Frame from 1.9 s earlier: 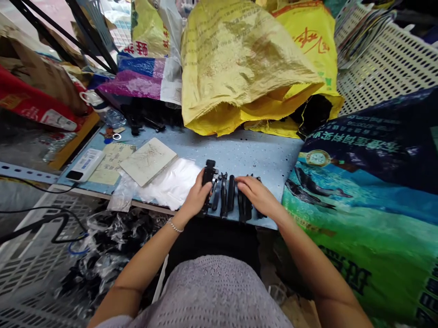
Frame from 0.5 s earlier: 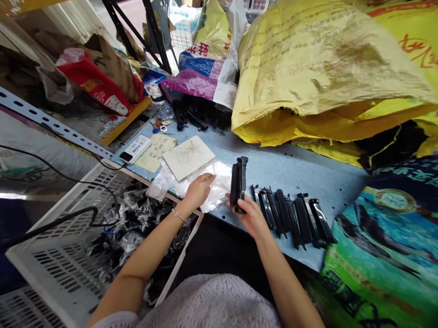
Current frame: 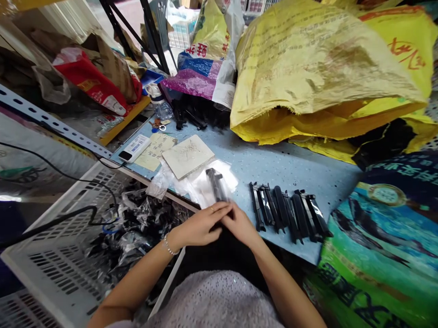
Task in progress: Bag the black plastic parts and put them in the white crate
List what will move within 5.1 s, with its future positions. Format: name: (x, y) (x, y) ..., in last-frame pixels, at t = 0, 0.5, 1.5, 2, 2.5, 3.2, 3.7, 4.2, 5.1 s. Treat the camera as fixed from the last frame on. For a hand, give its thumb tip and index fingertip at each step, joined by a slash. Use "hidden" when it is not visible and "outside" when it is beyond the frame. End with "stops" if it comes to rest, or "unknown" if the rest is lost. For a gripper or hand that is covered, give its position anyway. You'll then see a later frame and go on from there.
black plastic parts bundle: (260, 206) (259, 206) (234, 195) (201, 208) hidden hidden hidden hidden hidden
black plastic parts bundle: (276, 210) (276, 210) (276, 210) (276, 210) (261, 212) (234, 190) (227, 198) (224, 187) hidden
black plastic parts bundle: (295, 216) (295, 216) (295, 216) (295, 216) (295, 216) (295, 216) (295, 216) (295, 216) (281, 218)
clear plastic bag: hidden hidden (216, 179) (200, 206) hidden hidden hidden hidden hidden
clear plastic bag: hidden hidden hidden hidden hidden (215, 179) (218, 181) (225, 183) hidden
left hand: (217, 228)/(235, 210) (141, 219)/(139, 223) (208, 181)/(218, 173) (200, 247)/(212, 233) unknown
right hand: (218, 218)/(217, 207) (265, 215)/(267, 209) (236, 203)/(231, 201) (232, 223)/(222, 211) (273, 206)/(260, 199) (240, 199)/(236, 197) (238, 205)/(237, 207) (229, 199)/(230, 201) (290, 208)/(280, 201)

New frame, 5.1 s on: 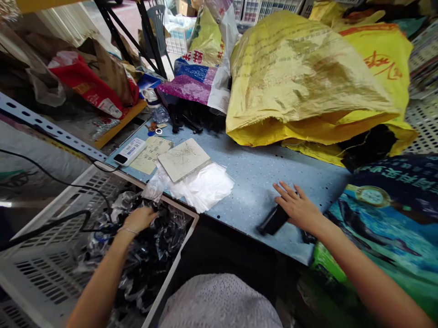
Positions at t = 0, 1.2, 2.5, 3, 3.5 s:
black plastic parts bundle: (274, 220) (219, 196) hidden hidden hidden
black plastic parts bundle: (304, 217) (304, 217) (304, 217) (283, 209) (262, 202)
left hand: (172, 210)/(167, 219) (208, 195)/(221, 181) unknown
right hand: (283, 210)/(274, 203) (226, 201)/(223, 201) (307, 216)/(306, 208) unknown

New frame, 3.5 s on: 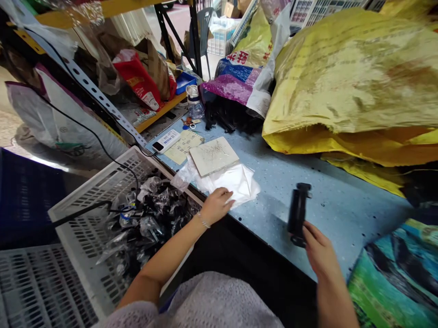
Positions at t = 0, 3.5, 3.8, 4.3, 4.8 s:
pale yellow woven sack: (356, 91) (367, 90) (327, 103) (331, 101) (331, 101)
black plastic part: hidden hidden hidden (321, 168) (296, 208)
left hand: (231, 202)/(232, 198) (333, 76)/(326, 84) (276, 96)/(264, 99) (294, 144)/(293, 117) (299, 205)/(300, 192)
right hand: (301, 227)/(297, 222) outside (371, 126)/(364, 125) (319, 178)/(333, 163) (317, 200)/(309, 205)

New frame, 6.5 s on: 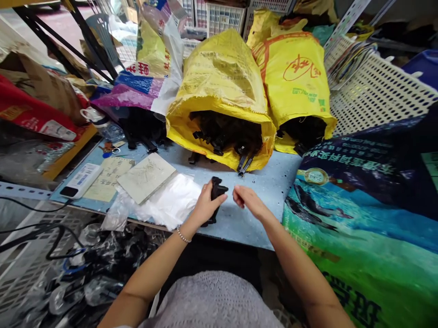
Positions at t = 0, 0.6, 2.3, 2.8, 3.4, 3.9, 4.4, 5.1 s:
black plastic part: (215, 200) (232, 215) (232, 215) (232, 215) (232, 215) (232, 215) (232, 215) hidden
black plastic part: hidden (220, 186) (227, 198) (212, 189) (218, 215) (218, 215) (218, 215) hidden
black plastic part: hidden hidden hidden hidden (227, 179) (221, 186) (202, 199) hidden
left hand: (228, 198)/(222, 183) (223, 178)/(227, 178) (230, 209)/(240, 190) (215, 206)/(222, 199) (222, 186)/(228, 178) (222, 192)/(221, 175) (204, 193)/(205, 199) (231, 189)/(233, 179)
right hand: (238, 182)/(236, 194) (235, 190)/(233, 183) (231, 186)/(236, 203) (232, 168)/(227, 174) (237, 177)/(227, 169) (232, 173)/(231, 184) (230, 178)/(232, 181) (236, 192)/(236, 195)

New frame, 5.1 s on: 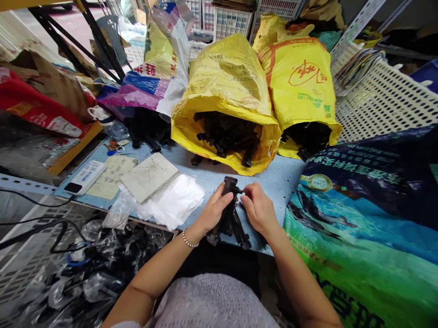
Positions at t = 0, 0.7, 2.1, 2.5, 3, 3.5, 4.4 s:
black plastic parts bundle: (225, 208) (205, 208) (202, 206) (221, 205) (191, 197) (186, 214) hidden
clear plastic bag: hidden hidden hidden (189, 197) (179, 196) (177, 200) hidden
left hand: (234, 193)/(236, 182) (206, 196)/(201, 189) unknown
right hand: (239, 196)/(238, 199) (240, 162)/(246, 161) (207, 231)/(207, 213) (221, 217)/(217, 209) (192, 208)/(188, 207) (197, 214)/(186, 225) (216, 220)/(218, 216)

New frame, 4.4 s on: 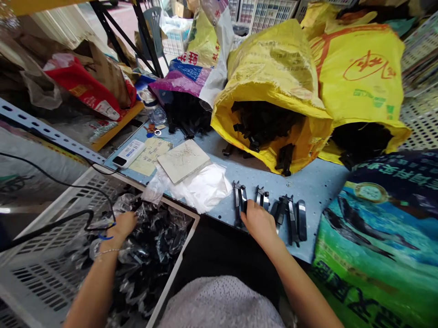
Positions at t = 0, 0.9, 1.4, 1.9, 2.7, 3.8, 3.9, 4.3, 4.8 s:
black plastic parts bundle: (240, 203) (221, 206) (200, 206) hidden hidden hidden hidden hidden hidden
black plastic parts bundle: (262, 199) (262, 199) (262, 199) (247, 207) (228, 183) hidden hidden hidden hidden
black plastic parts bundle: (280, 212) (280, 212) (280, 212) (280, 212) (280, 212) (267, 212) (268, 211) (244, 194) (232, 193)
clear plastic bag: hidden (214, 180) (199, 203) hidden hidden hidden hidden hidden hidden
left hand: (143, 216)/(140, 221) (202, 186)/(211, 175) (198, 247)/(209, 235) unknown
right hand: (245, 211)/(247, 208) (225, 212)/(220, 212) (225, 226)/(220, 218) (257, 214)/(258, 206) (225, 192)/(223, 189) (270, 218)/(277, 205) (271, 217)/(273, 206) (244, 201)/(239, 194) (232, 199)/(227, 193)

